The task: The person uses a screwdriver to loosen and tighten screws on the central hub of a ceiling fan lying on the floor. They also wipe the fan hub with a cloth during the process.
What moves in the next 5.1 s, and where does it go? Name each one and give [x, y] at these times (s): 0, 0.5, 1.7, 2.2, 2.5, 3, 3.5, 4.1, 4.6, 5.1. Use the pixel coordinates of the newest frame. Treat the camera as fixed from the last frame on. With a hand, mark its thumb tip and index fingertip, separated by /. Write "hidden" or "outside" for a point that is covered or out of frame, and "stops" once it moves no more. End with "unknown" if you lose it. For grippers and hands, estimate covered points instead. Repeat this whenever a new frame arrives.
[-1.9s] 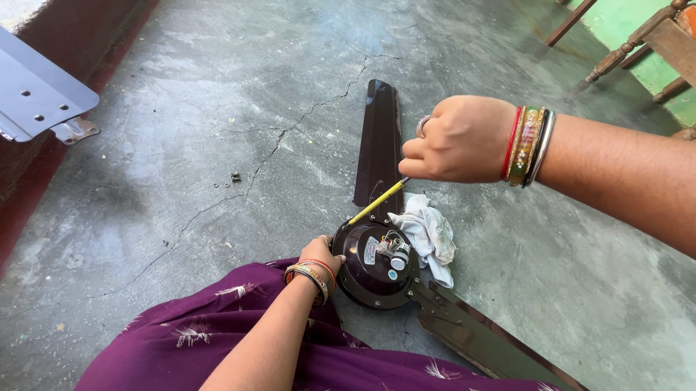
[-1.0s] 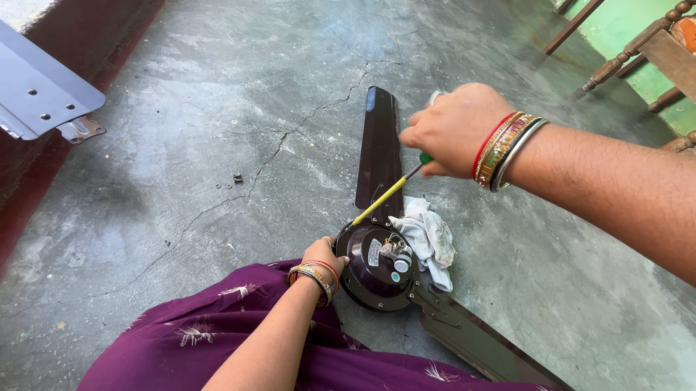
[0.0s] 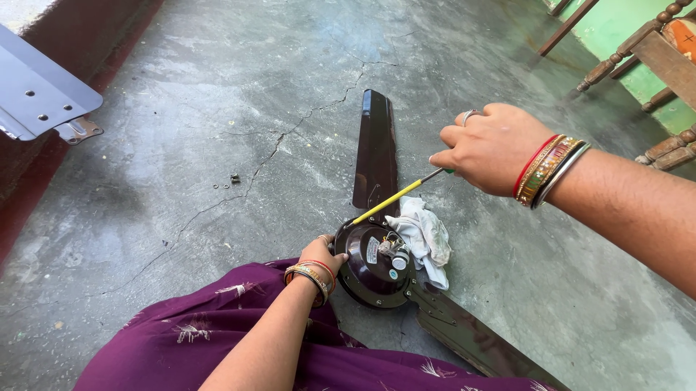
yellow screwdriver with green handle: [408, 189] [405, 188] [400, 190] [397, 189] [400, 190] [402, 189] [404, 188] [407, 193] [426, 189] [419, 190]
right hand: [459, 165]/[442, 163] [458, 159]/[438, 159] [430, 186]/[456, 161] [428, 159]/[434, 158] [430, 181]/[449, 161] [436, 158]/[439, 161] [449, 165]/[444, 165] [456, 169]/[434, 172] [493, 167]/[467, 165] [480, 171]/[451, 168]

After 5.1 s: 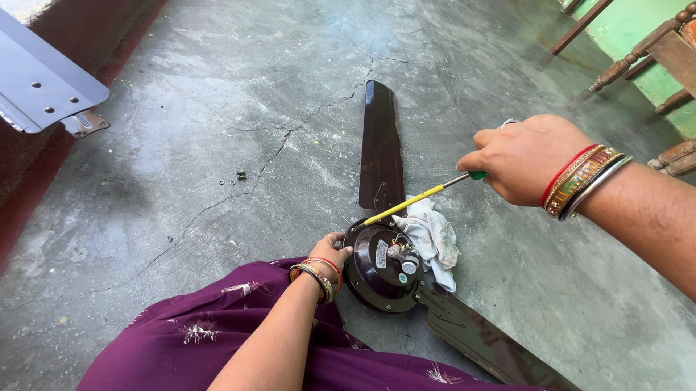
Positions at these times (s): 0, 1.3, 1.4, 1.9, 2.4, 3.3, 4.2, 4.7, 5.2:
yellow screwdriver with green handle: [433, 191] [424, 189] [423, 189] [423, 191] [422, 189] [413, 185] [418, 190] [422, 177] [326, 211]
left hand: [351, 249]/[345, 236] [351, 249]/[345, 236] [351, 249]/[345, 236] [351, 249]/[345, 236] [351, 249]/[345, 236] [351, 250]/[345, 236] [351, 249]/[344, 236] [351, 250]/[343, 236] [321, 216]/[326, 222]
right hand: [498, 174]/[467, 170] [483, 167]/[462, 169] [483, 167]/[462, 169] [482, 170]/[464, 171] [481, 169]/[460, 168] [454, 169]/[463, 143] [465, 156]/[468, 160] [470, 186]/[474, 173] [335, 252]/[329, 247]

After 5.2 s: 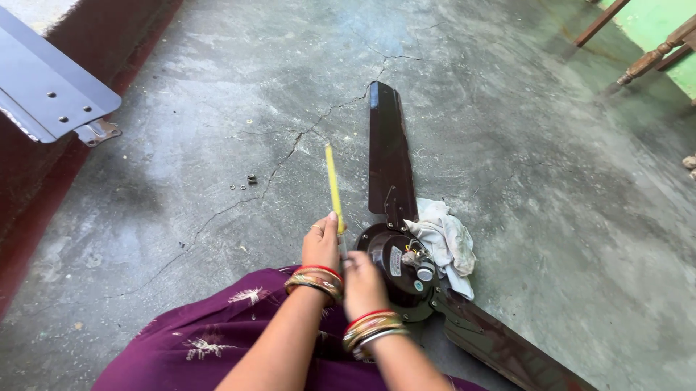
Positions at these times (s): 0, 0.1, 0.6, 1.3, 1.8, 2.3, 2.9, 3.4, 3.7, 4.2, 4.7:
yellow screwdriver with green handle: [338, 217] [320, 222] [342, 236] [344, 236] [345, 235] [345, 235] [344, 234] [344, 235] [344, 235] [344, 234] [337, 231]
small metal screw: [368, 237] [368, 237] [366, 236] [364, 235] [366, 236] [366, 234] [366, 235] [366, 234] [367, 233] [368, 233] [378, 225]
left hand: [333, 222]/[339, 229] [328, 227]/[332, 228] [351, 244]/[350, 239] [359, 246]/[355, 236] [360, 246]/[355, 236] [360, 247]/[355, 237] [360, 246]/[355, 237] [360, 247]/[354, 237] [360, 247]/[354, 237] [359, 247]/[354, 237] [353, 238]/[349, 232]
right hand: [347, 260]/[341, 255] [337, 266]/[334, 261] [368, 240]/[372, 238] [372, 235]/[368, 233] [368, 236]/[370, 237] [367, 237]/[371, 237] [370, 236]/[369, 234] [367, 237]/[371, 235] [371, 237]/[372, 233] [373, 234]/[374, 231] [382, 229]/[383, 223]

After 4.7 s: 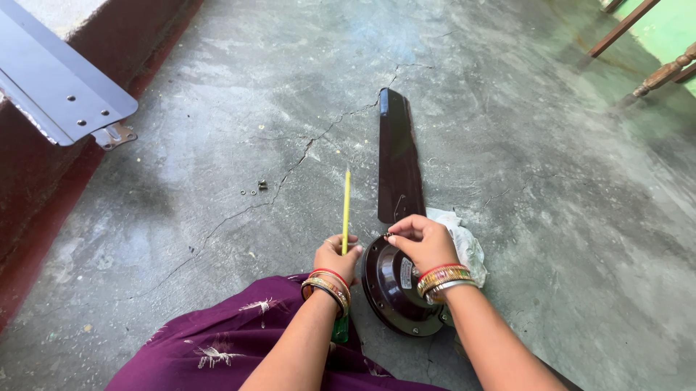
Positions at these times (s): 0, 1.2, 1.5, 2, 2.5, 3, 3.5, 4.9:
yellow screwdriver with green handle: [345, 239] [346, 221] [311, 211] [316, 229] [332, 248] [333, 251] [328, 229] [349, 239]
white cloth: [463, 244] [463, 244] [463, 244] [446, 235] [371, 215] [372, 211] [470, 235] [470, 235]
small metal screw: [387, 235] [414, 240] hidden hidden hidden hidden hidden [396, 282]
left hand: [361, 246]/[357, 240] [375, 229]/[374, 235] [340, 217]/[337, 224] [340, 236]/[337, 243] [350, 261]/[345, 264] [350, 263]/[346, 266] [350, 244]/[348, 250] [386, 285]/[388, 280]
right hand: [391, 239]/[392, 233] [420, 252]/[426, 243] [466, 250]/[466, 245] [440, 240]/[447, 223] [381, 243]/[378, 233] [390, 230]/[390, 220] [474, 241]/[465, 214] [410, 295]/[407, 279]

